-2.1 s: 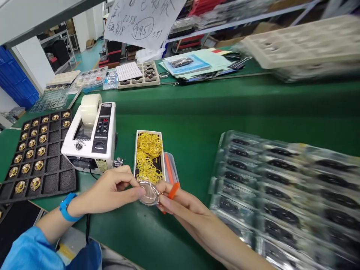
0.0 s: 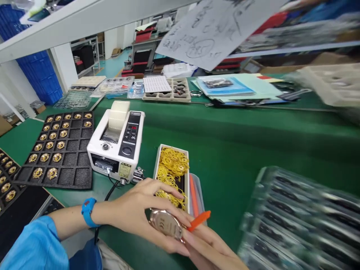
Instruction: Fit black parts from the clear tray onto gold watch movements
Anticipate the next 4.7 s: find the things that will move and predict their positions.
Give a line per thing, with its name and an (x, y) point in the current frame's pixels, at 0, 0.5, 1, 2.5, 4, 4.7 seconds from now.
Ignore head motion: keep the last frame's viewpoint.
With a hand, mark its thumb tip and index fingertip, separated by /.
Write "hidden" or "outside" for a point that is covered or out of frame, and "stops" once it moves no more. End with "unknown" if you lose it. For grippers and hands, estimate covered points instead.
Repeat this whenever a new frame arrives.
orange plastic stick: (197, 222) (216, 150) (261, 155) (209, 256) (240, 259) (189, 223)
gold watch case: (166, 224) (210, 150) (325, 161) stops
gold watch case: (88, 124) (88, 124) (86, 123) (158, 192) (149, 199) (161, 204)
left hand: (186, 257)/(192, 233) (79, 126)/(82, 127) (91, 121)/(89, 117) (157, 189)/(165, 183) (169, 209)/(164, 203) (163, 215)/(174, 195)
right hand: (179, 226)/(159, 222) (208, 149)/(210, 159) (235, 153)/(233, 163) (185, 232)/(166, 226) (209, 228)/(192, 211) (176, 204)/(172, 205)

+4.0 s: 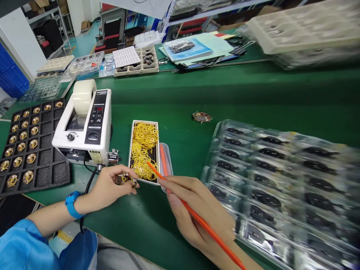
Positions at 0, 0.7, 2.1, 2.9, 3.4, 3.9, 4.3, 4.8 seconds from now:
orange plastic stick: (194, 214) (157, 192) (185, 194) (269, 189) (235, 170) (156, 160) (174, 173) (168, 178)
gold watch case: (125, 179) (135, 181) (129, 171) (124, 171) (123, 168) (122, 166) (135, 175) (138, 179)
black round part: hidden hidden hidden hidden hidden (141, 163) (144, 175) (140, 180)
left hand: (141, 185)/(137, 180) (138, 191)/(145, 170) (131, 181)/(135, 163) (128, 177)/(125, 162) unknown
right hand: (172, 193)/(156, 183) (146, 178)/(143, 180) (157, 179)/(157, 187) (268, 193)/(286, 204) (233, 174)/(241, 164) (142, 160)/(149, 171) (148, 172)/(150, 180) (144, 175)/(145, 184)

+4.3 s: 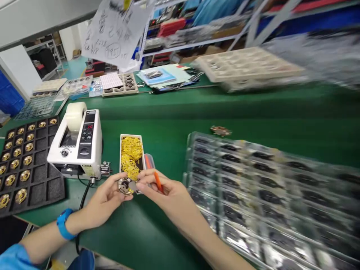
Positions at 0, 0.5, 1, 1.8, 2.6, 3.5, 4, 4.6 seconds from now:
orange plastic stick: (158, 182) (154, 187) (148, 189) (142, 190) (159, 215) (155, 216) (159, 216) (152, 222)
gold watch case: (125, 186) (128, 190) (129, 190) (126, 185) (126, 195) (127, 195) (129, 197) (122, 200)
left hand: (128, 193)/(132, 174) (132, 198)/(138, 178) (132, 197)/(138, 180) (134, 188)/(131, 180) (136, 195)/(123, 193) (130, 199)/(136, 188) (136, 192)/(125, 192) (128, 205)/(122, 199)
right hand: (137, 182)/(140, 190) (134, 186)/(135, 195) (135, 185)/(135, 194) (136, 185)/(136, 191) (140, 195)/(130, 196) (136, 196)/(128, 195) (140, 191)/(137, 188) (133, 200)/(133, 212)

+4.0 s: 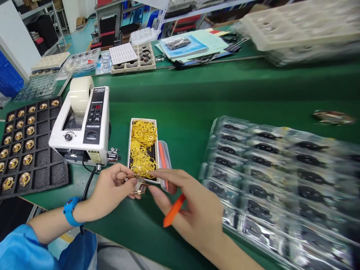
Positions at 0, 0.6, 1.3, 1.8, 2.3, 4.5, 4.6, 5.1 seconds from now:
orange plastic stick: (175, 209) (164, 213) (172, 185) (181, 188) (170, 187) hidden (200, 136) (214, 103)
gold watch case: (138, 185) (131, 189) (135, 182) (131, 190) (129, 202) hidden (164, 142) (208, 118)
left hand: (147, 181)/(134, 180) (136, 194)/(129, 187) (138, 178)/(135, 189) (126, 188)/(119, 167) (92, 166)/(94, 171) (104, 199)/(108, 175) (59, 167)/(64, 159) (29, 160)/(29, 159)
right hand: (152, 180)/(150, 177) (142, 189)/(142, 201) (146, 174)/(153, 200) (149, 180)/(151, 191) (144, 188)/(142, 194) unknown

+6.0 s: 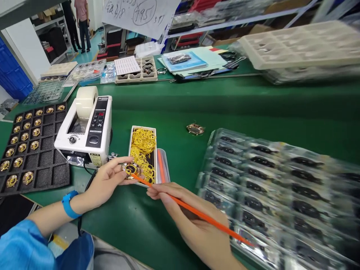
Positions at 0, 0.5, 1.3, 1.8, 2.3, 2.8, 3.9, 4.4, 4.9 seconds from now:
orange plastic stick: (188, 208) (177, 226) (158, 216) (196, 223) (157, 196) (175, 190) (267, 217) (246, 205) (187, 171)
gold watch case: (131, 170) (130, 173) (131, 175) (125, 182) (133, 182) (126, 174) hidden hidden (132, 173)
left hand: (133, 172)/(135, 158) (129, 172)/(135, 160) (135, 175)/(139, 165) (142, 187)/(136, 181) (135, 193)/(143, 172) (128, 185)/(134, 165) unknown
right hand: (161, 192)/(151, 192) (159, 207)/(139, 207) (150, 201)/(131, 193) (172, 201)/(154, 194) (143, 181)/(140, 183) (148, 184)/(150, 192) (266, 214)/(251, 217) (222, 205)/(226, 200) (182, 171)/(171, 173)

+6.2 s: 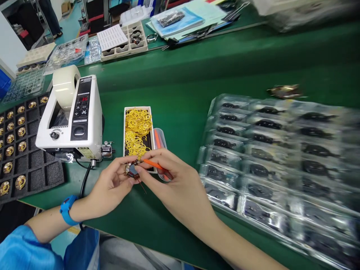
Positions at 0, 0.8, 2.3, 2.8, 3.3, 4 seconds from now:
orange plastic stick: (155, 165) (145, 164) (160, 191) (162, 193) (164, 193) (165, 191)
gold watch case: (132, 170) (128, 168) (128, 176) (126, 179) (125, 179) (128, 175)
left hand: (143, 178)/(141, 160) (136, 172)/(136, 168) (135, 179)/(136, 170) (139, 181)/(127, 176) (136, 185)/(126, 182) (137, 173)/(127, 182)
right hand: (139, 165)/(139, 173) (138, 164)/(137, 171) (137, 175)/(131, 177) (138, 177)/(134, 184) (135, 180)/(148, 200) (138, 176)/(151, 195)

